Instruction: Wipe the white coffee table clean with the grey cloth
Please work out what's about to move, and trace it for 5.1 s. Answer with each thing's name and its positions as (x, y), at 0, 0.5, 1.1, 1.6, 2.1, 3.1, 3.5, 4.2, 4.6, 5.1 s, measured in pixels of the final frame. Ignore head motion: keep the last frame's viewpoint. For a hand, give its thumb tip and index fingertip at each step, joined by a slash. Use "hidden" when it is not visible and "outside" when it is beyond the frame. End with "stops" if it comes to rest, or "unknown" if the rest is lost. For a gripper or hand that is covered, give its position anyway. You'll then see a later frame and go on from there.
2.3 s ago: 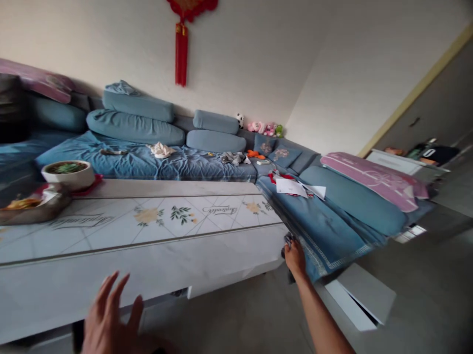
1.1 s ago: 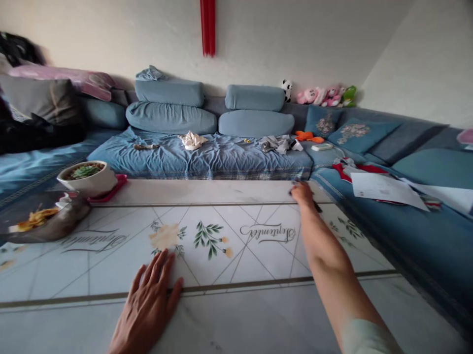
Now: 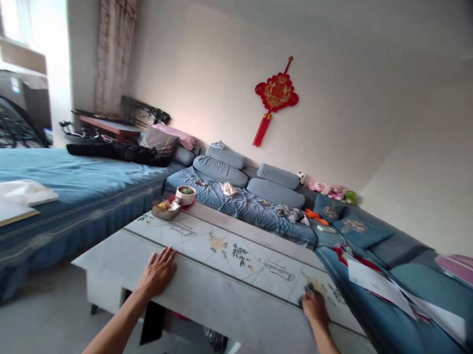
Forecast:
dark grey cloth: (309, 294) (239, 312) (213, 285) (264, 290) (218, 310) (314, 343) (211, 299) (205, 297) (272, 327) (212, 303)
right hand: (300, 284)/(300, 288) (233, 314)/(231, 296) (206, 280)/(207, 267) (260, 288)/(264, 284) (212, 325)/(213, 303) (306, 335)/(312, 331) (199, 296)/(203, 285) (197, 302)/(201, 292) (271, 343)/(272, 329) (202, 305)/(204, 296)

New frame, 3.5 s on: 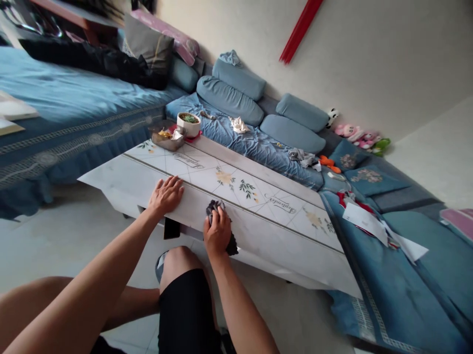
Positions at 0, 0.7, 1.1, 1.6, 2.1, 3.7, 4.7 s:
dark grey cloth: (219, 220) (213, 218) (270, 242) (220, 223) (276, 242) (305, 216) (268, 197)
right hand: (208, 217)/(211, 210) (206, 221)/(209, 214) (267, 251)/(269, 243) (210, 223)/(213, 217) (271, 249)/(272, 241) (298, 206)/(300, 207) (265, 197)/(265, 195)

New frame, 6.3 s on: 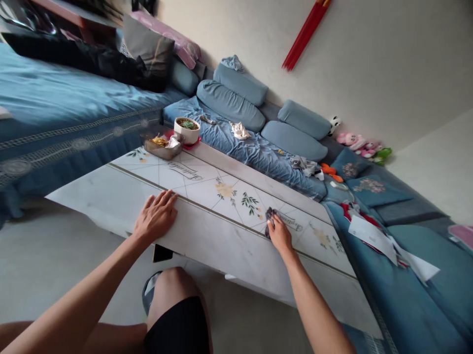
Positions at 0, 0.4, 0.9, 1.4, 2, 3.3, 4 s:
dark grey cloth: (272, 219) (271, 217) (276, 250) (264, 205) (267, 207) (271, 250) (272, 250)
right hand: (269, 221)/(267, 216) (267, 217)/(266, 212) (273, 250)/(271, 240) (262, 205)/(260, 202) (265, 207)/(263, 203) (267, 250)/(268, 238) (267, 250)/(268, 239)

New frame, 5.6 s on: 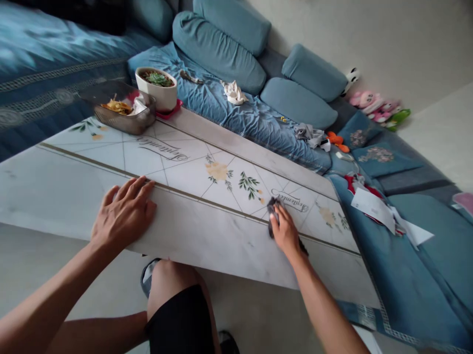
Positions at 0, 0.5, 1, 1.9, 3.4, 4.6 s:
dark grey cloth: (276, 214) (191, 195) (340, 228) hidden (197, 214) (21, 189)
left hand: (151, 199)/(154, 180) (147, 199)/(152, 179) (149, 199)/(153, 180) (148, 199)/(154, 176) (160, 268)/(164, 242) (51, 189)/(63, 167)
right hand: (273, 214)/(273, 204) (174, 193)/(177, 178) (329, 203)/(310, 192) unknown

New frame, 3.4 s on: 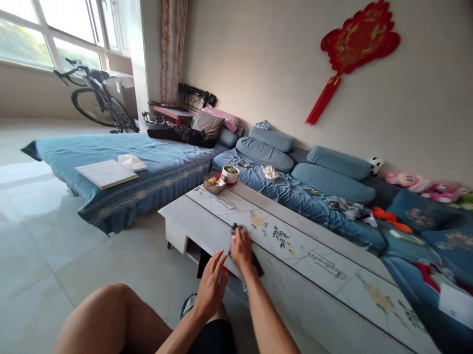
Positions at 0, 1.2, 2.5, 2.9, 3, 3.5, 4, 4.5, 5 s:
dark grey cloth: (243, 248) (182, 211) (252, 235) (211, 210) (231, 226) (193, 222) (293, 304) (199, 220) (243, 259)
left hand: (222, 272)/(226, 255) (190, 213)/(194, 205) (252, 241)/(256, 236) (216, 213)/(219, 207) (235, 229)/(238, 221) (200, 224)/(205, 217) (303, 322)/(305, 313) (209, 222)/(205, 222) (259, 263)/(254, 265)

